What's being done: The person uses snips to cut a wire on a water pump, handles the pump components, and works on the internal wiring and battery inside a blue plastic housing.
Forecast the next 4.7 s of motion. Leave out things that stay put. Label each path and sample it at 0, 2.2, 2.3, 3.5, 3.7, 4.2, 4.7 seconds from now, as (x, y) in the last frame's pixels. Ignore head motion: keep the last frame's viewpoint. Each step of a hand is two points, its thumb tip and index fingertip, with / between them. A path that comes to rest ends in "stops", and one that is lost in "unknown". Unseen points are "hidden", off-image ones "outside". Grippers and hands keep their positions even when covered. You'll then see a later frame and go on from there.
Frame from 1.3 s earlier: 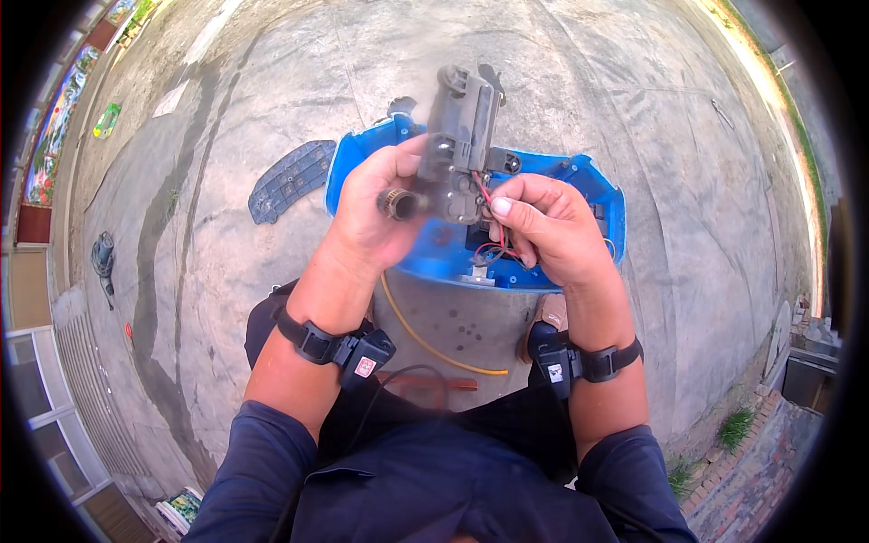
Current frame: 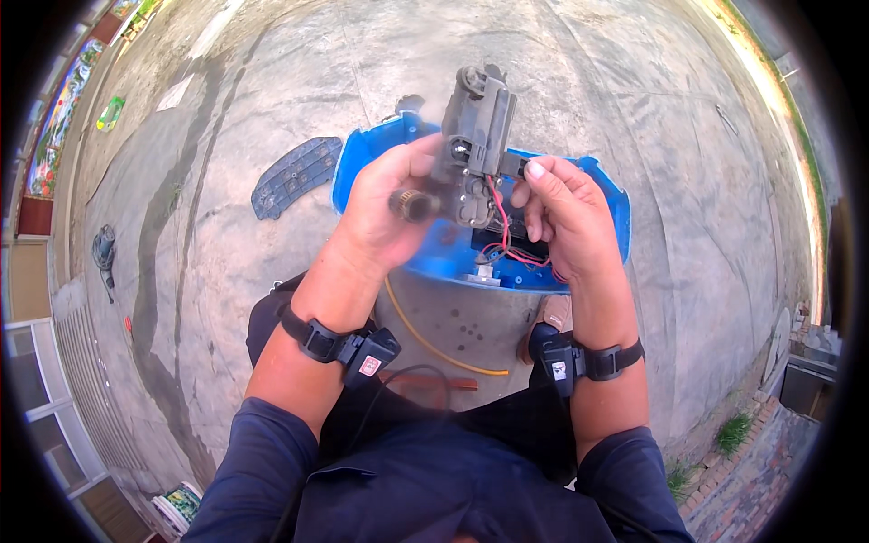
left hand: (424, 148)/(467, 140) (421, 159)/(470, 149) (420, 160)/(469, 153) stops
right hand: (534, 162)/(523, 183) (535, 181)/(515, 169) stops

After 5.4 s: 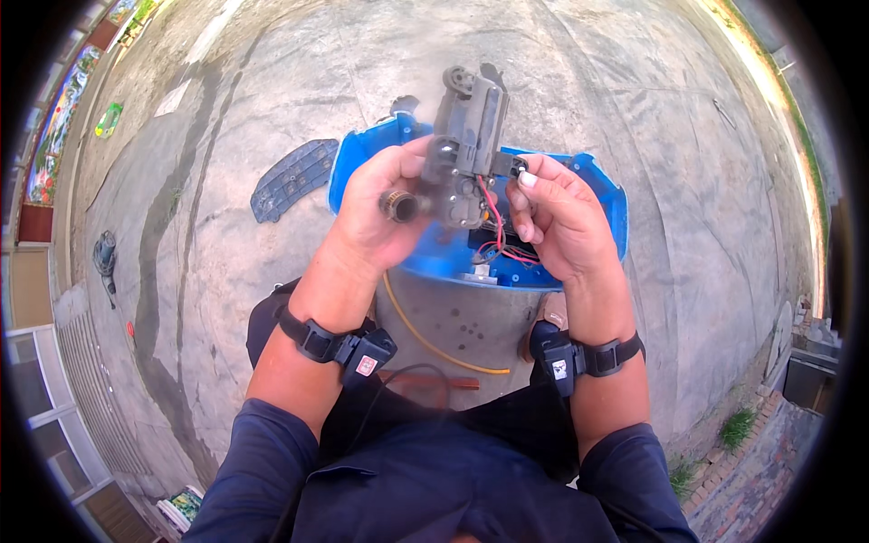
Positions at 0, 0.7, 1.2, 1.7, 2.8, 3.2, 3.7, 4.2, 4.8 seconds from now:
left hand: (411, 162)/(458, 158) (418, 158)/(467, 147) (417, 160)/(463, 155) (415, 157)/(463, 150) (419, 158)/(465, 147) stops

